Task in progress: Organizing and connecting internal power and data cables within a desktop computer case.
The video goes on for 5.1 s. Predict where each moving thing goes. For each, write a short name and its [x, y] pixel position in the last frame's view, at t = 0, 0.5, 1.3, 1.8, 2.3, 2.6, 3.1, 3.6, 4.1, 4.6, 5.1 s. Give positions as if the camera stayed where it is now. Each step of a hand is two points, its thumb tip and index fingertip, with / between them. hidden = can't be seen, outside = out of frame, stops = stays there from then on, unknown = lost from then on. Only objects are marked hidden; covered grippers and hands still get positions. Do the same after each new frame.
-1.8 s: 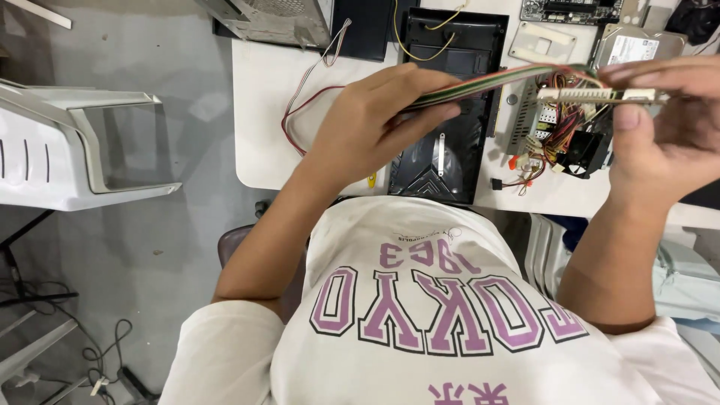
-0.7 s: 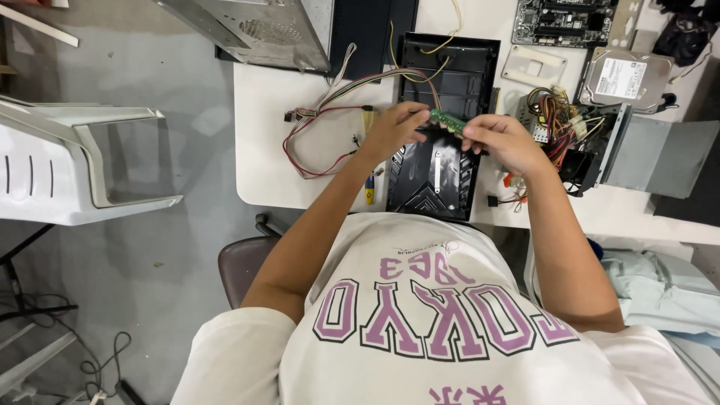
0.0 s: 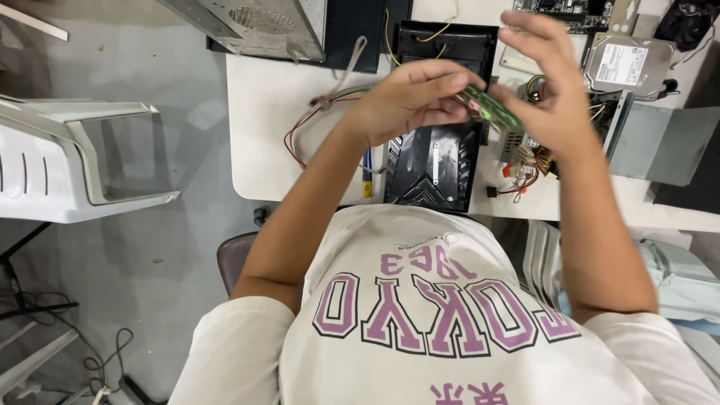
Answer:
green audio/USB circuit board with ribbon cable: [491, 108] [587, 98] outside [622, 102] [547, 119] [514, 126] [578, 204] [421, 120] [404, 93] [423, 98] [443, 111]
red and white wire bundle: [306, 121] [306, 121] [323, 129] [320, 130] [338, 127] [369, 155] [340, 129] [299, 103] stops
left hand: [464, 81]/[481, 84] [521, 57]/[544, 63] [420, 124]/[418, 119] [348, 82]/[340, 107] [356, 74]/[344, 100] [419, 132]/[383, 144] [349, 100]/[340, 91] [407, 129]/[412, 113] [389, 91]/[394, 81] [416, 94]/[422, 86] [430, 114]/[428, 106]
right hand: [496, 81]/[501, 34] [594, 117]/[576, 59] [712, 133]/outside unknown

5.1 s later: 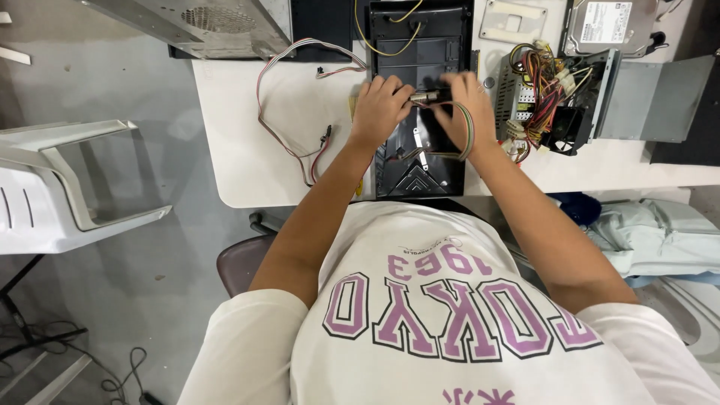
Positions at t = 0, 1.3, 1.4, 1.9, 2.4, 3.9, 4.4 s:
left hand: [410, 101]/[407, 93] [396, 100]/[400, 95] [396, 100]/[400, 94] [402, 92]/[399, 96] [401, 94]/[400, 97] [401, 93]/[396, 93] [405, 84]/[403, 86]
right hand: [435, 108]/[443, 78] [433, 101]/[432, 95] [435, 101]/[432, 96] [434, 101]/[432, 97] [435, 101]/[432, 99] [439, 99]/[434, 96] [446, 86]/[445, 86]

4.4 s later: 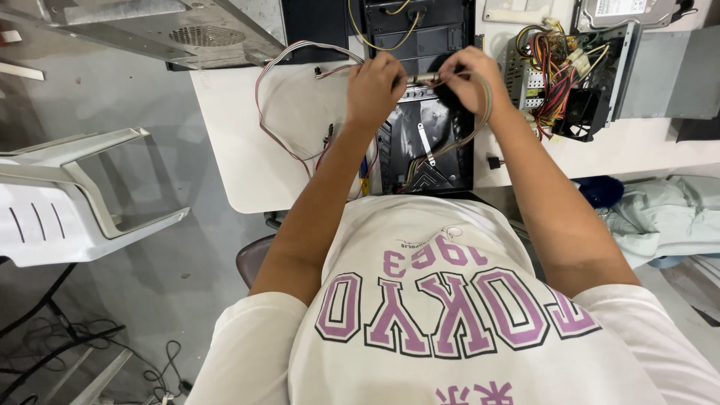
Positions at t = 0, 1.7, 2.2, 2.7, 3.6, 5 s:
green audio/USB circuit board with ribbon cable: [423, 79] [422, 84] [427, 85] [457, 100] [432, 79] [414, 91]
left hand: [403, 77]/[400, 79] [395, 77]/[400, 81] [399, 79]/[404, 82] [453, 97]/[446, 95] [419, 88]/[422, 78] [402, 97]/[393, 91]

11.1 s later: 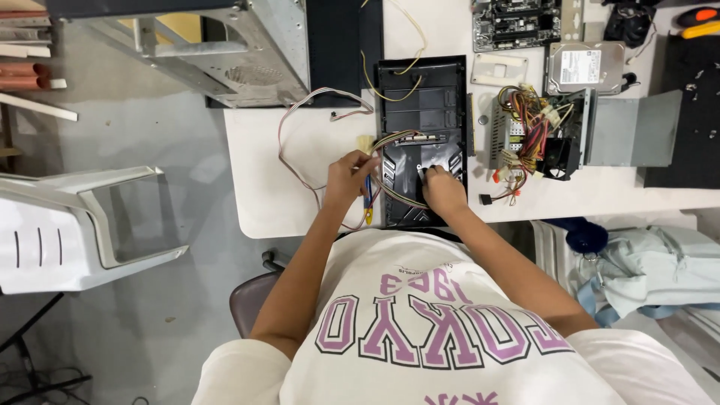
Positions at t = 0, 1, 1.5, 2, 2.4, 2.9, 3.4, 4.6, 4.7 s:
small flat metal bracket strip: [423, 172] [454, 174] [566, 170] outside outside [714, 114] outside outside outside
left hand: [380, 160]/[375, 166] [447, 153]/[460, 177] [547, 180]/[543, 183] outside [658, 147]/[664, 147] outside/[717, 131] outside outside outside
right hand: [428, 186]/[430, 179] [460, 178]/[456, 174] [575, 192]/[574, 184] outside outside outside outside outside outside

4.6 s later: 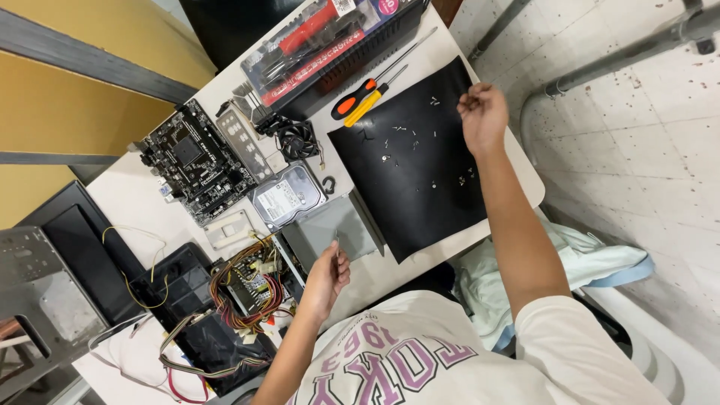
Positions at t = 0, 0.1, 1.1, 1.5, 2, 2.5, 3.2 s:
small flat metal bracket strip: [335, 241] [340, 243] [329, 248] [321, 255] [329, 258] stops
left hand: [336, 241]/[341, 259] [339, 244]/[344, 261] [329, 251]/[334, 267] [323, 257]/[328, 275] [330, 259]/[331, 281] [332, 258]/[333, 280] [334, 260]/[337, 277]
right hand: [479, 93]/[474, 93] [493, 88]/[484, 91] [430, 102]/[432, 99] [436, 101]/[439, 99] [437, 96]/[442, 95] [443, 85]/[442, 90] [442, 103]/[443, 106]

